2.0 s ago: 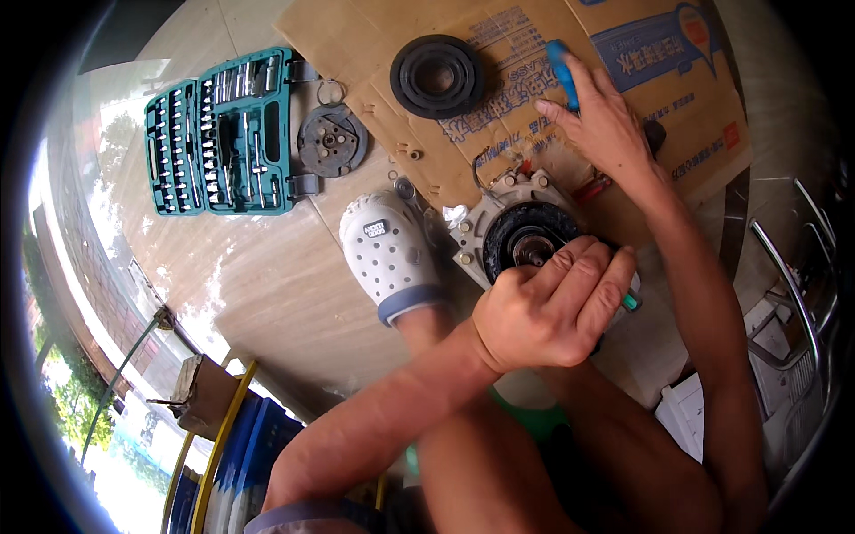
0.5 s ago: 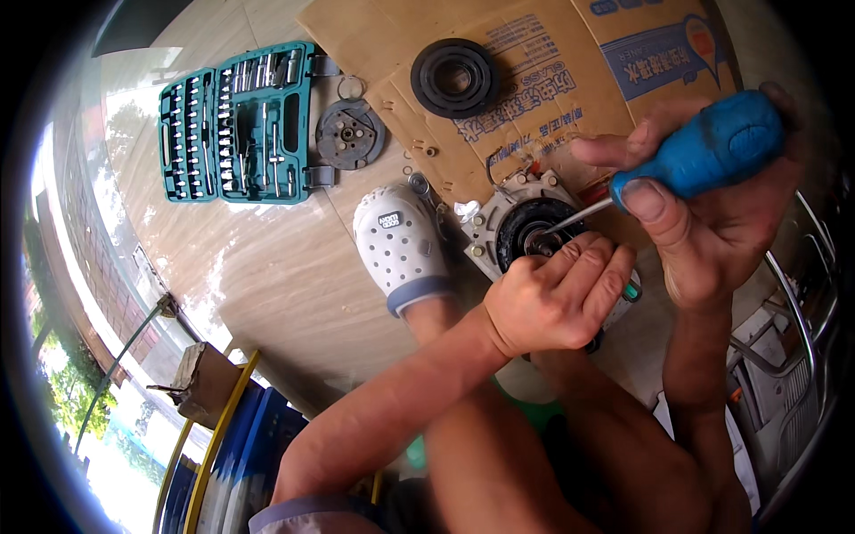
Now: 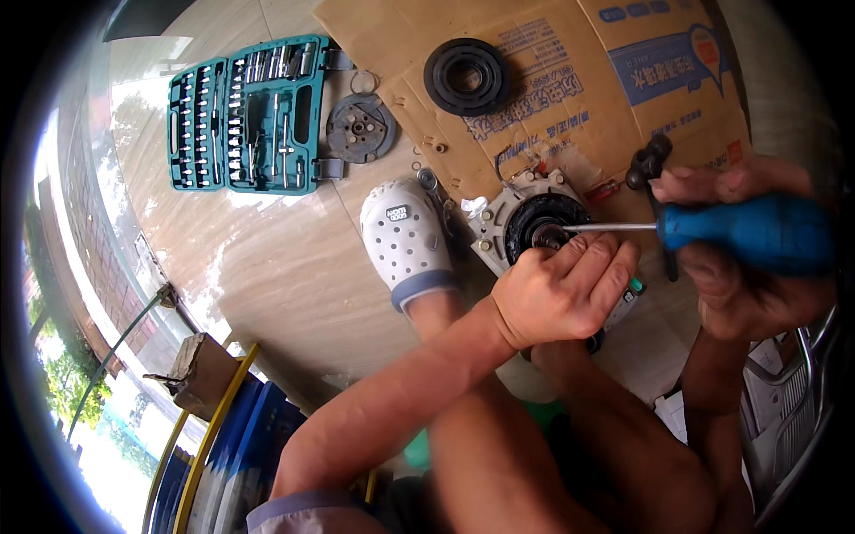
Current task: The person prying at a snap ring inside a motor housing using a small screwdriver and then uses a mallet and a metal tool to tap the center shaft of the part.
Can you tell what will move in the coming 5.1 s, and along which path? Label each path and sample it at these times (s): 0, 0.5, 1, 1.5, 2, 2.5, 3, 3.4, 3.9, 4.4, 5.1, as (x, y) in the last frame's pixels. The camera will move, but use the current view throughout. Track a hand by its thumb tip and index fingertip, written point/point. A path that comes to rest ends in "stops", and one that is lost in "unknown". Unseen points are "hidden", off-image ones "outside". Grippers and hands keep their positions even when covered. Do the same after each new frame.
blue-handled screwdriver: (701, 230) (651, 242) (645, 242) (619, 254) (626, 242) (627, 254) (613, 241) (623, 239) (628, 236) (638, 244) (647, 259)
left hand: (600, 269)/(622, 246) (600, 274)/(612, 258) (597, 274)/(609, 262) (597, 277)/(602, 270) (600, 274)/(613, 258) (597, 274)/(612, 258) (599, 275)/(616, 256) (602, 271)/(621, 252) (604, 268)/(616, 256) (606, 272)/(616, 259) (608, 276)/(628, 258)
right hand: (658, 232)/(721, 157) (632, 253)/(692, 230) (634, 254)/(688, 235) (611, 291)/(653, 277) (641, 255)/(663, 246) (648, 279)/(665, 246) (678, 280)/(656, 231) (673, 273)/(672, 242) (661, 280)/(673, 266) (666, 284)/(675, 266) (661, 288)/(687, 282)

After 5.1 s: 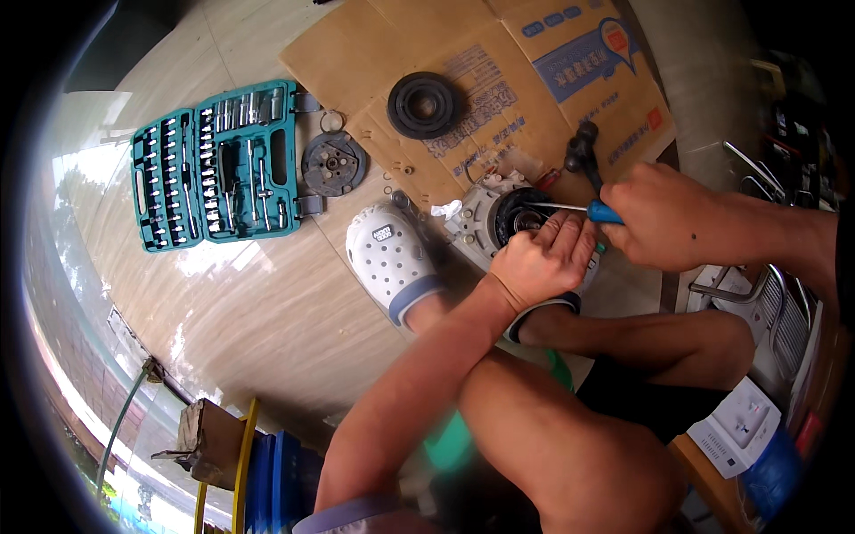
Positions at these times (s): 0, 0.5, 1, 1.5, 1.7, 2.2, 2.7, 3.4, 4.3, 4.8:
blue-handled screwdriver: (600, 212) (589, 212) (590, 206) (604, 204) (604, 204) (603, 205) (608, 204) (592, 215) (588, 217) (624, 231)
metal motor housing with black coil: (521, 220) (516, 221) (522, 218) (518, 223) (516, 223) (515, 222) (509, 221) (530, 207) (575, 205) (561, 197)
left hand: (572, 237)/(584, 218) (570, 238)/(580, 222) (571, 238)/(582, 220) (575, 234)/(584, 217) (573, 235)/(585, 217) (572, 235)/(582, 218) (573, 237)/(581, 221) (568, 252)/(581, 236) (539, 257)/(476, 196) (527, 264)/(476, 197)
right hand: (617, 229)/(635, 220) (617, 228)/(621, 206) (628, 224)/(621, 207) (631, 221)/(630, 203) (627, 220)/(632, 208) (623, 225)/(635, 220) (622, 231)/(637, 224) (610, 244)/(637, 241) (619, 226)/(624, 226) (633, 236)/(637, 235)

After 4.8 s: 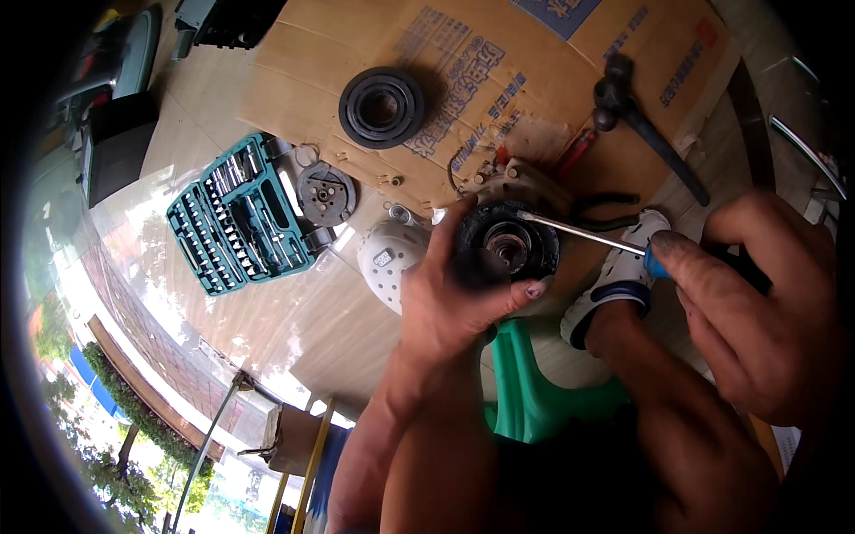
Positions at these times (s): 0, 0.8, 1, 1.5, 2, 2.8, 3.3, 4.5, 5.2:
blue-handled screwdriver: (653, 260) (602, 265) (618, 280) (606, 296) (618, 291) (585, 285) (576, 297) (609, 316) (634, 332)
small green-handled screwdriver: hidden hidden hidden hidden hidden hidden (356, 235) (432, 314) hidden
left hand: (535, 289)/(470, 203) (537, 294)/(462, 205) (547, 297)/(474, 203) (541, 293)/(468, 204) (544, 293)/(473, 202) (532, 285)/(462, 207) (402, 199)/(378, 192) (462, 293)/(454, 270) (596, 344)/(612, 279)
right hand: (667, 273)/(680, 265) (618, 293)/(635, 282) (628, 311)/(643, 300) (616, 328)/(619, 302) (624, 329)/(622, 296) (601, 353)/(597, 287) (617, 351)/(608, 251) (593, 399)/(630, 345) (607, 450)/(644, 304)

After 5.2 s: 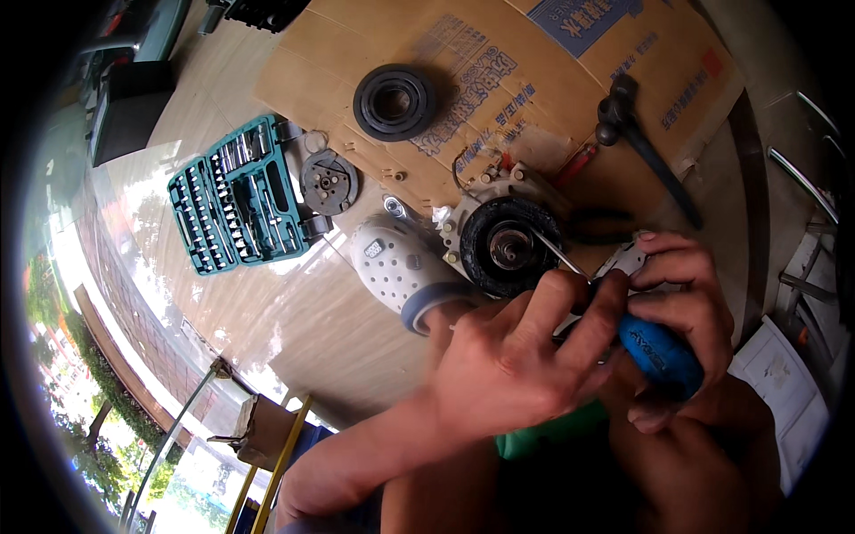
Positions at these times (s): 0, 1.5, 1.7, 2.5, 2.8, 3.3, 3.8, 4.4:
blue-handled screwdriver: (628, 328) (679, 333) (686, 328) (690, 331) (698, 321) (696, 328) (695, 322) (689, 329)
small green-handled screwdriver: hidden (514, 288) (520, 286) (533, 289) (533, 285) (534, 284) (531, 285) (527, 289)
ball-peen hammer: (639, 144) (671, 149) (771, 325) (708, 398) (779, 394) (778, 381) (758, 384) (766, 373)
left hand: (587, 344)/(608, 275) (616, 298)/(636, 278) (619, 295)/(640, 277) (632, 295)/(653, 277) (630, 283)/(648, 273) stops
right hand: (597, 451)/(638, 299) (660, 152)/(664, 137) (810, 324)/(781, 286) (745, 397)/(765, 335) (743, 393)/(764, 331) (747, 393)/(766, 330) (747, 414)/(766, 344) (752, 407)/(766, 335)

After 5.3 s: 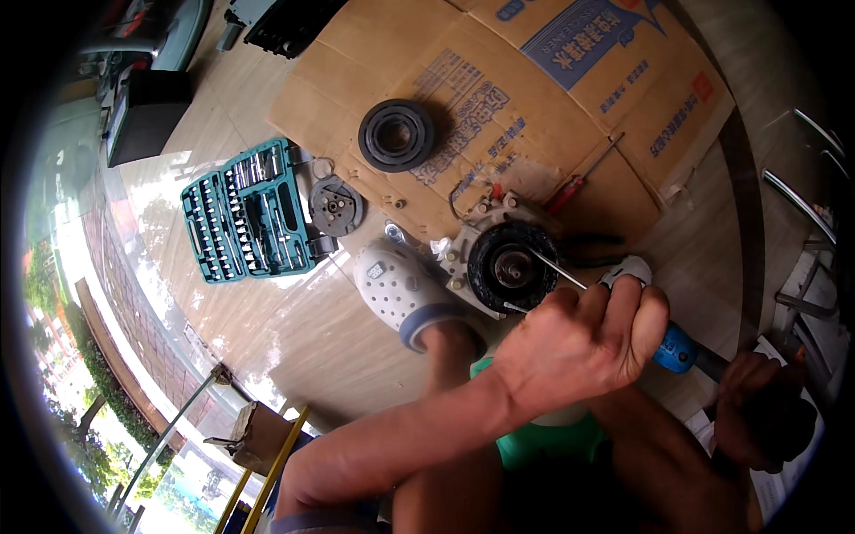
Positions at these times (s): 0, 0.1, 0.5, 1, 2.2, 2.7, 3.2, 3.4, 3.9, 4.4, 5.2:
blue-handled screwdriver: (667, 343) (665, 340) (652, 312) (659, 296) (584, 128) (528, 186) stops
small green-handled screwdriver: (517, 308) (517, 310) (502, 308) (632, 325) (408, 220) (404, 251) (426, 243) (425, 252) (455, 277) (559, 269) (532, 264)
ball-peen hammer: (761, 403) (728, 401) (732, 347) (660, 173) (628, 226) (591, 165) (617, 174) (616, 173) (622, 173) (622, 173) (616, 165)
left hand: (610, 313)/(624, 300) (603, 305)/(619, 292) (593, 294)/(610, 269) (723, 340)/(727, 309) (425, 217)/(449, 196) (349, 238)/(376, 221) (428, 239)/(421, 229) (438, 253)/(419, 235) (479, 285)/(456, 255) (582, 294)/(598, 261) (561, 300)/(575, 259)
right hand: (739, 432)/(750, 378) (715, 435)/(731, 369) (738, 359)/(720, 330) (650, 177)/(668, 155) (574, 137)/(580, 146) (588, 159)/(594, 147) (635, 204)/(642, 184) (631, 210)/(637, 188) (626, 223)/(632, 197) (638, 210)/(649, 177) (632, 183)/(645, 181)

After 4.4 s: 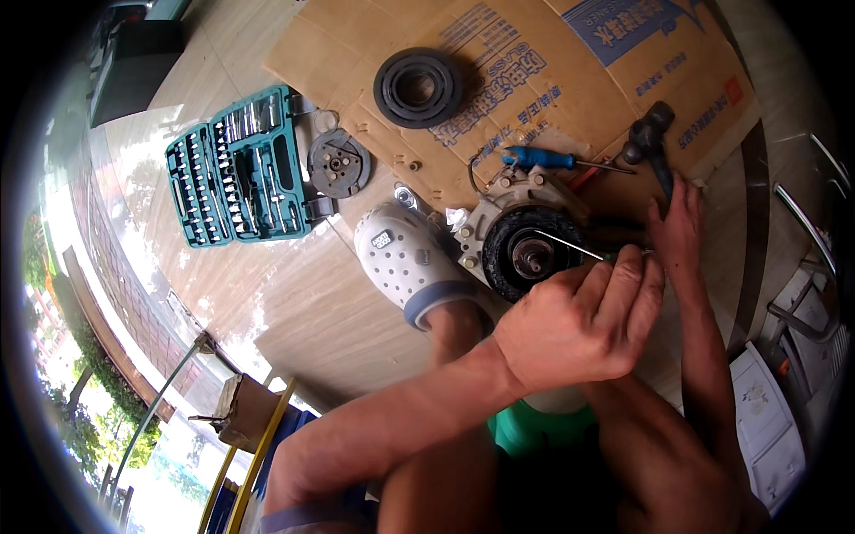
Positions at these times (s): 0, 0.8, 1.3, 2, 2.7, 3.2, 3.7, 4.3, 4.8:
small green-handled screwdriver: (601, 259) (576, 251) stops
ball-peen hammer: (659, 163) (653, 154) (704, 205) (721, 249) (715, 263) (733, 279) (740, 285) (751, 345) (725, 383)
left hand: (621, 289)/(645, 257) (601, 294)/(627, 253) (601, 288)/(621, 249) (600, 276)/(619, 240) (598, 283)/(618, 253) (596, 289)/(613, 248) stops
right hand: (657, 200)/(673, 170) (655, 172)/(668, 173) (720, 199)/(708, 217) (720, 283)/(716, 255) (711, 296)/(712, 261) (732, 305)/(726, 269) (733, 314)/(726, 290) (762, 330)/(752, 310) (685, 389)/(670, 327)

